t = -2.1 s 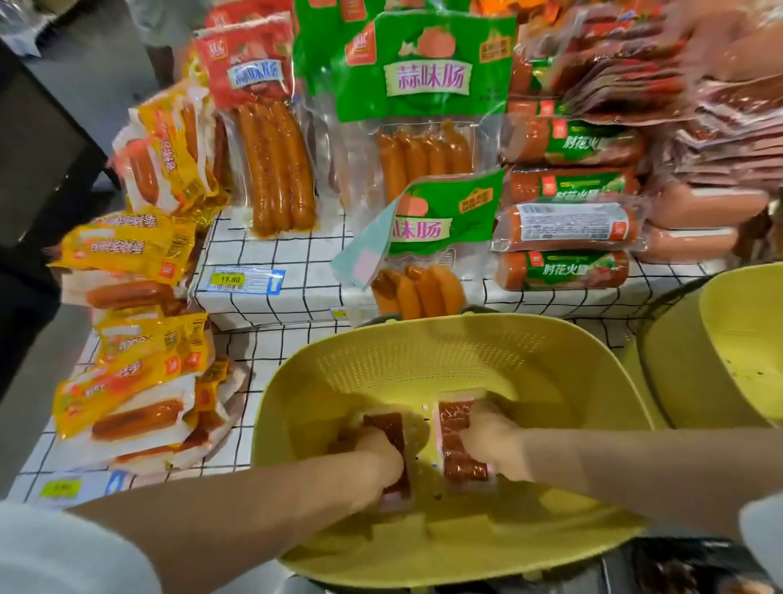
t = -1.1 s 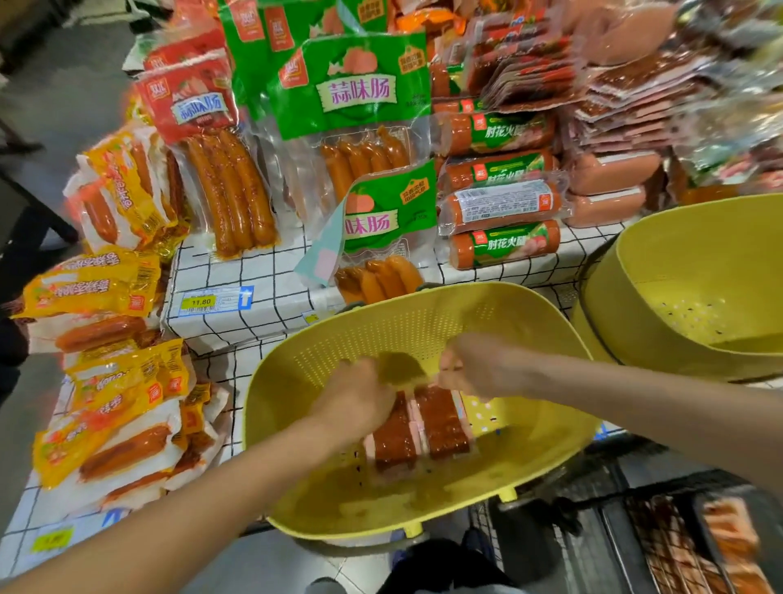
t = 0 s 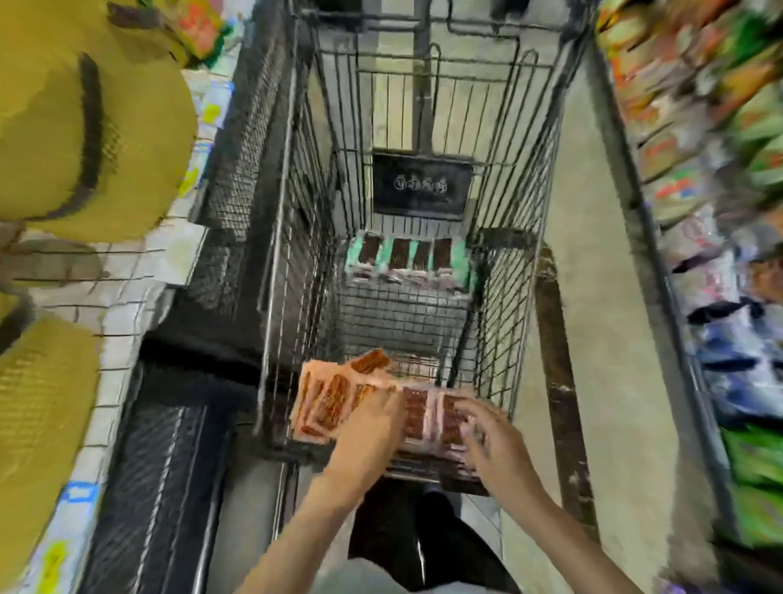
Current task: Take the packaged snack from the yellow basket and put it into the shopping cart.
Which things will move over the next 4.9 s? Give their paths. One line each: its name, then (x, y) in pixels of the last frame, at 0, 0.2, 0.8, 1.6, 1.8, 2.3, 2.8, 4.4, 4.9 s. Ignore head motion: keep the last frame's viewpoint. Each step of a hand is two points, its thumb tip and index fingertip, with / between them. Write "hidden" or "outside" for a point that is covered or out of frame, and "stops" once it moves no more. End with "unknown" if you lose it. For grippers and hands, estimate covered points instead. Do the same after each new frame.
red snack packets in clear wrap: (414, 414) (414, 414) (415, 413) (416, 425) (413, 422) (391, 395) (382, 384) hidden hidden
red snack packets in clear wrap: (455, 420) (455, 420) (449, 421) (446, 438) (445, 435) (429, 416) (425, 399) hidden hidden
left hand: (401, 411)/(405, 394) (413, 383)/(411, 375) (421, 411)/(425, 375) (411, 441)/(421, 414) (410, 438)/(416, 416) (396, 406)/(399, 388) (392, 391)/(392, 377) unknown
right hand: (460, 424)/(448, 405) (457, 399)/(454, 377) (446, 412)/(451, 389) (459, 436)/(454, 426) (451, 432)/(445, 427) (434, 425)/(442, 404) (409, 393)/(422, 379) unknown

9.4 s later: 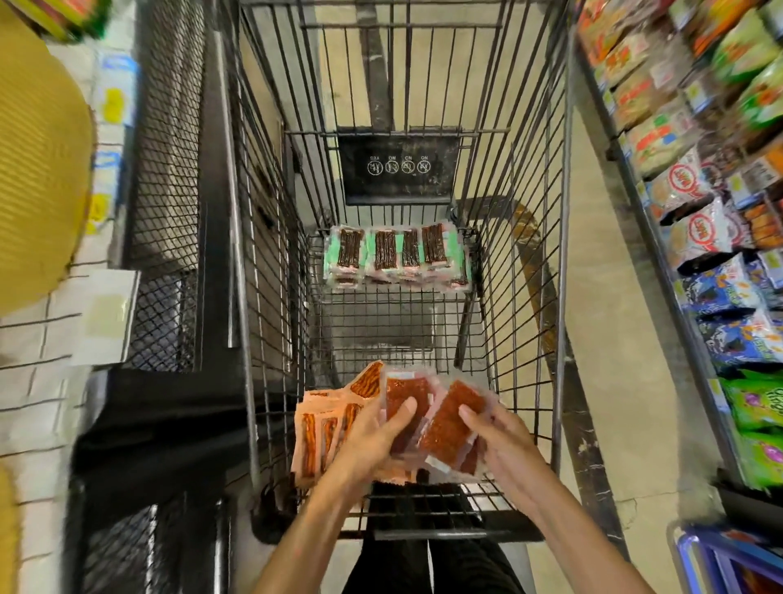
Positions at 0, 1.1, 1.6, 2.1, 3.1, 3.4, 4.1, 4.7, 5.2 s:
red snack packets in clear wrap: (405, 410) hidden hidden outside hidden hidden hidden hidden hidden
red snack packets in clear wrap: (453, 425) hidden hidden outside hidden hidden hidden hidden hidden

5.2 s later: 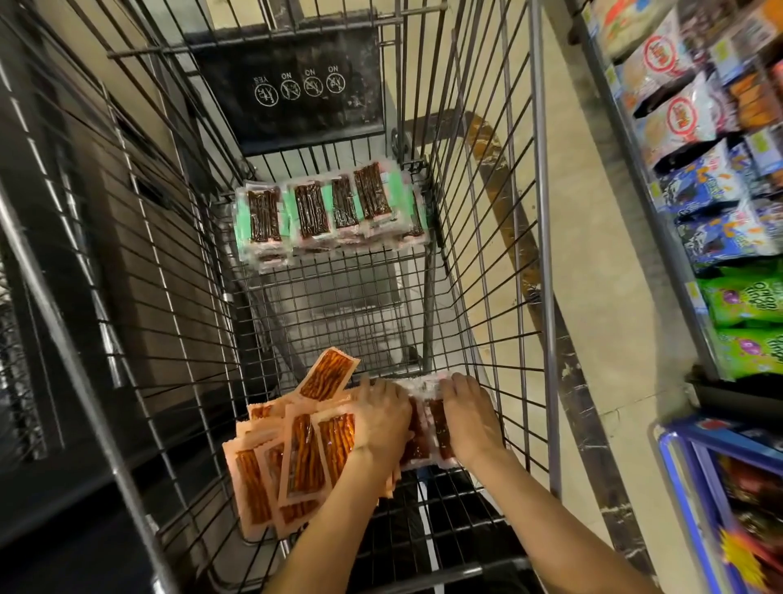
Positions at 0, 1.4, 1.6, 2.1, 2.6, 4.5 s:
red snack packets in clear wrap: (414, 429) (412, 430) (390, 436) (350, 569) hidden hidden
red snack packets in clear wrap: (444, 425) (469, 444) (474, 447) (467, 518) outside hidden
left hand: (408, 424)/(394, 383) (426, 449)/(428, 426) (396, 440)/(398, 410) (355, 547)/(344, 470) outside unknown
right hand: (443, 415)/(442, 369) (448, 461)/(450, 435) (455, 446)/(465, 417) (456, 506)/(429, 438) outside unknown

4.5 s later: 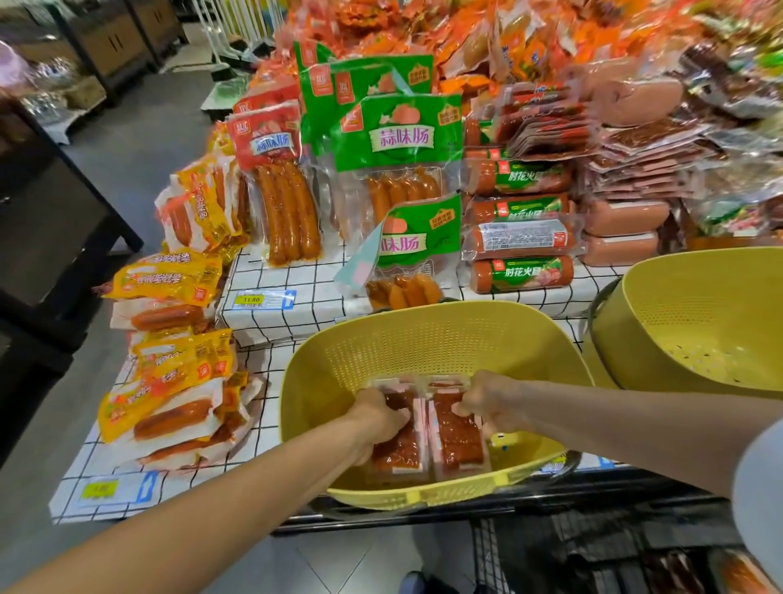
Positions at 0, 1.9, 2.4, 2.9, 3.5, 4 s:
left hand: (407, 405)/(392, 400) outside outside outside outside outside
right hand: (454, 401)/(457, 401) outside outside outside outside outside

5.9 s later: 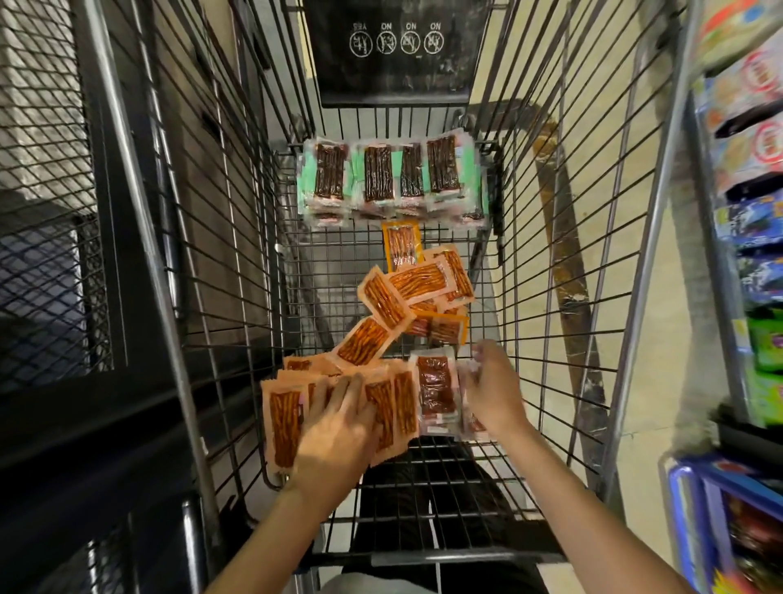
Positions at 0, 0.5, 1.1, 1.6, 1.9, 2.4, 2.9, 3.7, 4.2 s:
red snack packets in clear wrap: (436, 388) (442, 393) (443, 405) (432, 376) (419, 322) (308, 439) hidden hidden hidden
red snack packets in clear wrap: (477, 398) (478, 404) (476, 406) (474, 396) (475, 359) (470, 411) hidden hidden outside
left hand: (364, 449)/(361, 420) (428, 387)/(434, 345) (436, 404)/(439, 363) (427, 380)/(434, 353) (424, 338)/(418, 312) (319, 441)/(331, 405) unknown
right hand: (456, 364)/(463, 344) (477, 388)/(478, 358) (479, 404)/(479, 359) (460, 403)/(474, 378) (477, 359)/(477, 329) (467, 416)/(438, 345) unknown

